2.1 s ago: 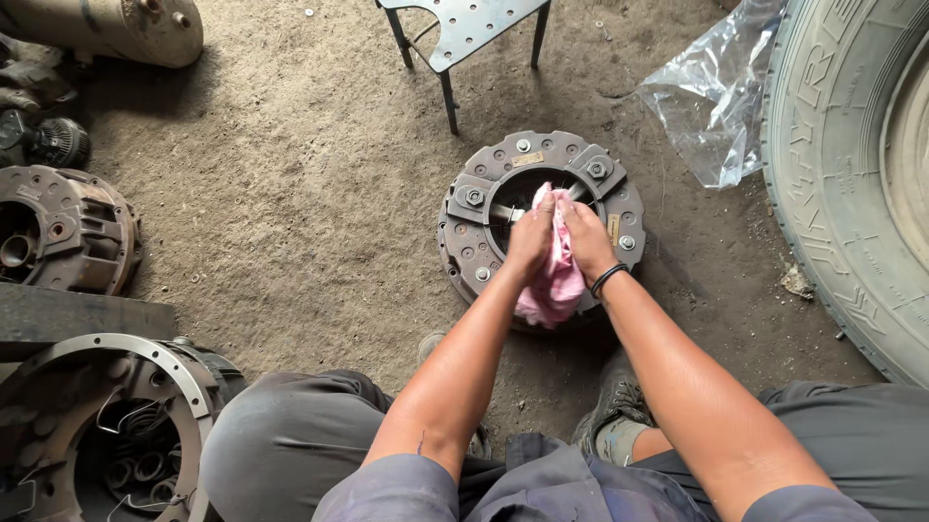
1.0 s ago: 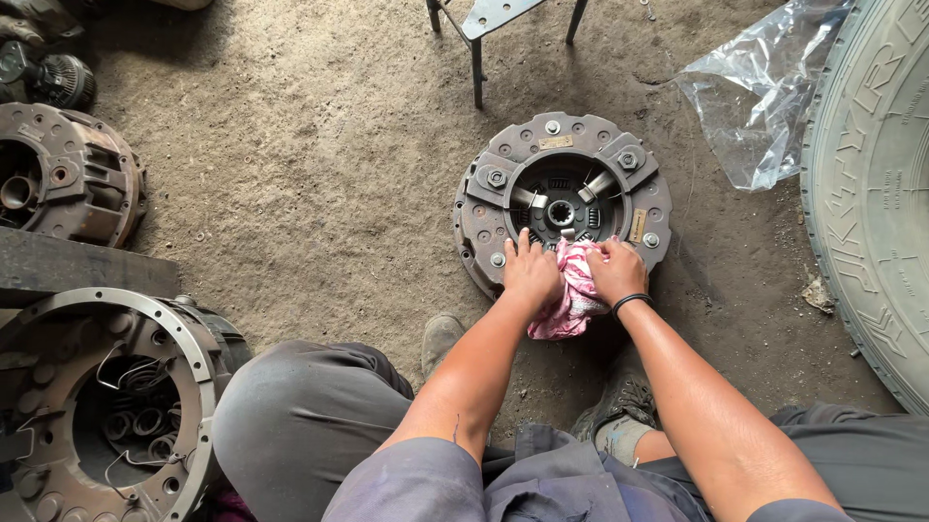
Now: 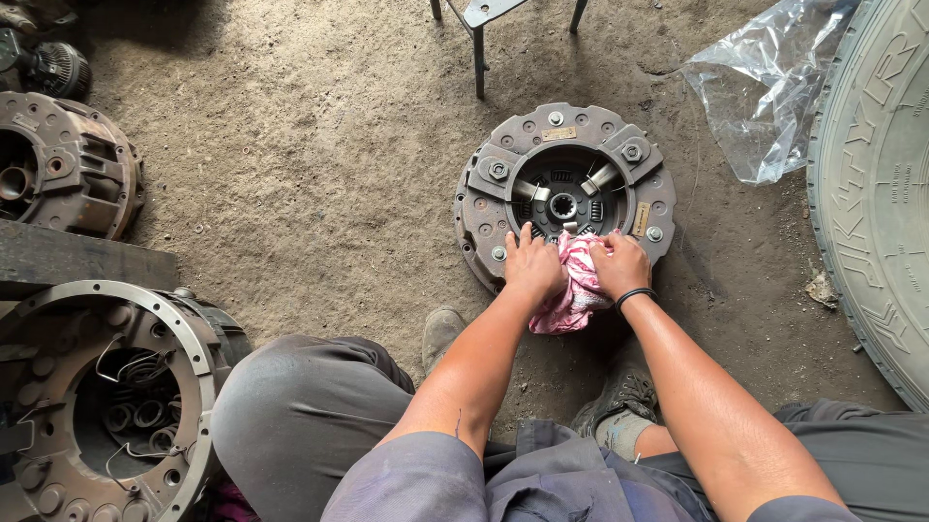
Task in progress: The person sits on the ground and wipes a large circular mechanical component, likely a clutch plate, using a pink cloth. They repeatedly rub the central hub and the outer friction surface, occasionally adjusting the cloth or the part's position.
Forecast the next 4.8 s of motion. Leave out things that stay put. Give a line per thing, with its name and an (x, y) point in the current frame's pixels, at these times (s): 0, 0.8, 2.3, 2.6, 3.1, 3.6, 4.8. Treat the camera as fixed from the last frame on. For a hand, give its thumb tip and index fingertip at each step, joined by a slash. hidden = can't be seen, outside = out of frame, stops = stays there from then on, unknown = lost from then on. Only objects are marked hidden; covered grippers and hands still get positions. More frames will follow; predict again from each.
pink and white cloth: (572, 284) (574, 285) (574, 286) (576, 285) (575, 285) (573, 285) (545, 291)
left hand: (557, 264)/(549, 250) (556, 263)/(548, 249) (557, 263)/(549, 250) (556, 262)/(549, 249) (557, 263)/(548, 250) (553, 261)/(552, 255) (523, 233)/(519, 219)
right hand: (593, 245)/(601, 245) (593, 245)/(601, 245) (594, 245)/(601, 246) (594, 245)/(601, 246) (594, 244)/(601, 245) (594, 244)/(602, 245) (540, 278)/(551, 251)

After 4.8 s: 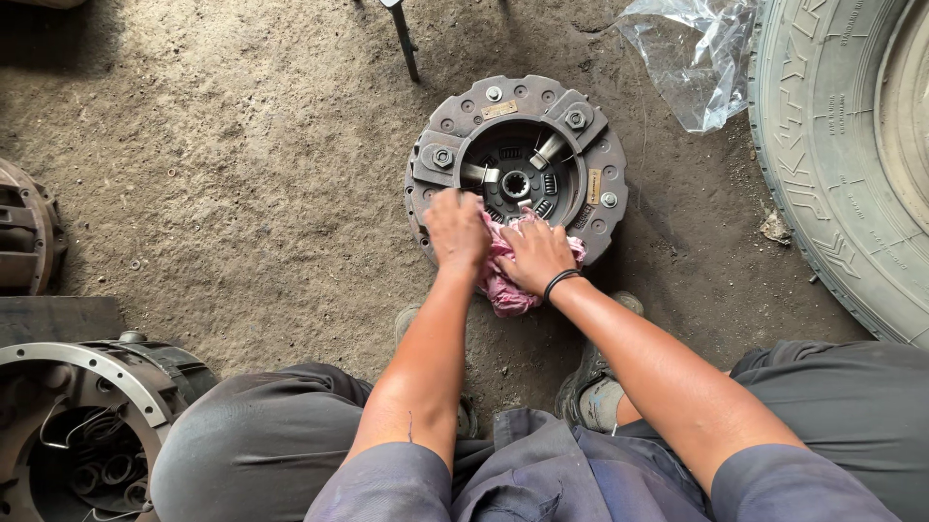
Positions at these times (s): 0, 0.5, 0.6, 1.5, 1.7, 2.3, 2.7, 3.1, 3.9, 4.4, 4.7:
pink and white cloth: (507, 273) (517, 274) (516, 273) (523, 259) (524, 271) (521, 277) (542, 223) (543, 234) (540, 227) (552, 218) (529, 229)
left hand: (477, 217)/(471, 203) (499, 228)/(493, 225) (498, 227)/(492, 224) (506, 223)/(504, 204) (512, 236)/(511, 232) (512, 238)/(508, 236) (545, 233)/(534, 208) (535, 250)/(533, 231) (523, 242)/(522, 236) (517, 238)/(512, 229) (517, 239)/(511, 231)
right hand: (499, 261)/(506, 232) (512, 257)/(512, 230) (512, 260)/(511, 231) (542, 226)/(537, 207) (530, 237)/(525, 219) (524, 232)/(520, 223) (574, 199)/(570, 180) (558, 221)/(559, 213) (546, 236)/(551, 206) (578, 209)/(584, 197) (540, 241)/(544, 222)

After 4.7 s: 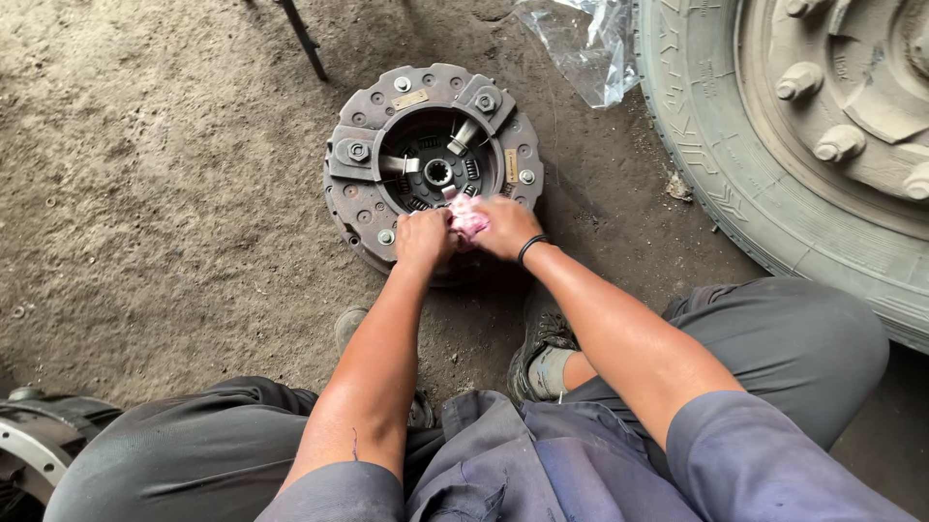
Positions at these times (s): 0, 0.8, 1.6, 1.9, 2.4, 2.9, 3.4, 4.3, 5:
pink and white cloth: (466, 219) (455, 186) (484, 201) (485, 191) (495, 177) (524, 163) (510, 154) (481, 164) (476, 180)
left hand: (455, 231)/(449, 224) (456, 201)/(448, 199) (469, 256)/(437, 214) (465, 256)/(439, 215) (459, 256)/(439, 213) (450, 250)/(437, 212) stops
right hand: (478, 230)/(480, 210) (466, 196)/(473, 173) (489, 212)/(495, 200) (498, 196)/(507, 179) (503, 183)/(522, 164) (529, 172)/(537, 164) (509, 180)/(511, 166) (498, 180)/(502, 155) (488, 201)/(485, 171)

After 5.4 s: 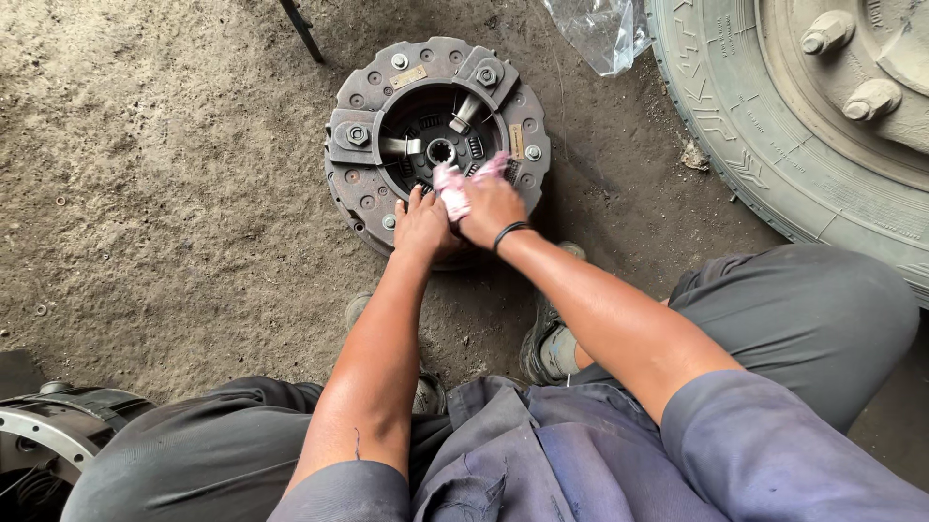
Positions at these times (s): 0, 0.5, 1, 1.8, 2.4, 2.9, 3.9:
pink and white cloth: (460, 186) (460, 167) (425, 173) (380, 171) (454, 207) (354, 175) (368, 185)
left hand: (459, 238)/(442, 194) (469, 203)/(461, 155) (439, 222)/(435, 171) (389, 179)/(379, 182) (479, 234)/(479, 219) (394, 201)/(350, 153) (372, 196)/(347, 171)
right hand: (468, 208)/(461, 186) (457, 187)/(455, 190) (476, 216)/(478, 203) (488, 211)/(476, 194) (494, 194)/(482, 187) (485, 201)/(477, 195) (485, 210)/(476, 196)

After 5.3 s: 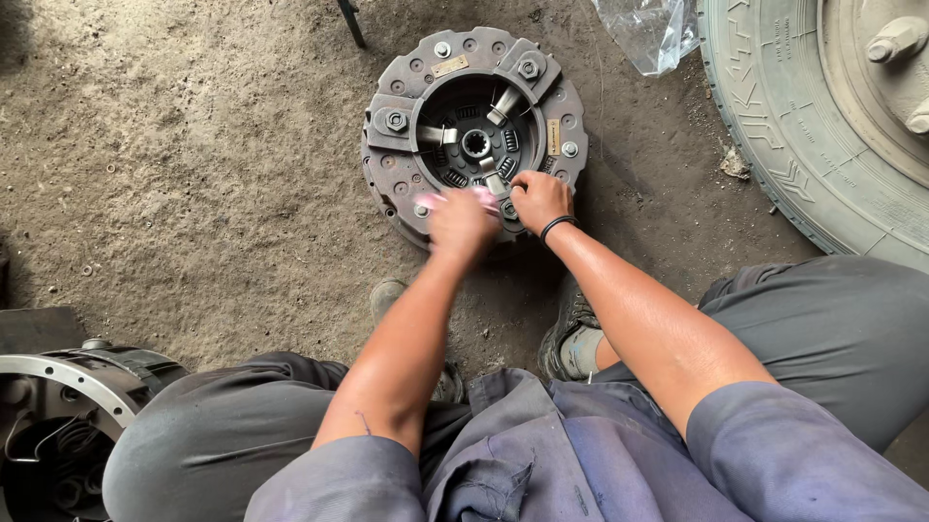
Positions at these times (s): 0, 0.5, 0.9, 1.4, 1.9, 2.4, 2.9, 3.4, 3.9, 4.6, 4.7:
pink and white cloth: (459, 204) (395, 176) (478, 192) (423, 193) (439, 182) (483, 198) (409, 168) (459, 196) (483, 206) (466, 193) (476, 213)
left hand: (485, 222)/(466, 205) (402, 187)/(377, 166) (494, 198)/(489, 187) (444, 196)/(431, 182) (436, 191)/(424, 181) (496, 217)/(491, 197) (413, 197)/(383, 175) (457, 206)/(452, 197) (500, 230)/(495, 217) (470, 210)/(460, 208) (488, 228)/(481, 226)

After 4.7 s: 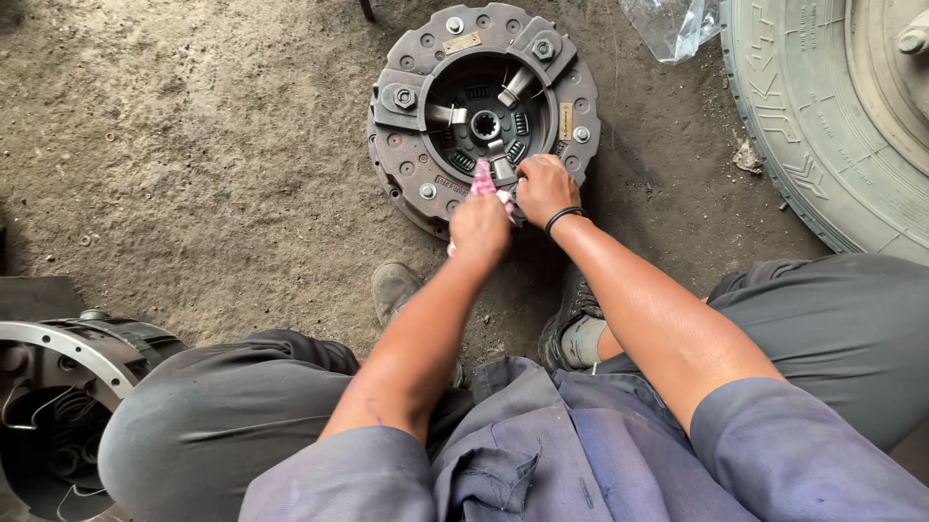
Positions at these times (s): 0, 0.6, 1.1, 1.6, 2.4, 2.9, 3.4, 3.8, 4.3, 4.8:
pink and white cloth: (483, 196) (445, 172) (472, 203) (481, 212) (499, 193) (487, 171) (537, 172) (571, 216) (554, 214) (547, 161)
left hand: (495, 212)/(487, 210) (456, 180)/(444, 181) (486, 193)/(469, 194) (510, 218)/(497, 219) (498, 218)/(494, 210) (485, 146)/(498, 150) (510, 224)/(481, 162) stops
right hand: (526, 179)/(522, 176) (526, 177)/(522, 175) (525, 179)/(523, 175) (525, 179)/(521, 175) (521, 182)/(521, 179) (474, 196)/(481, 136) (538, 179)/(538, 157) (556, 209)/(548, 203) (543, 204)/(545, 195) (547, 174)/(553, 154)

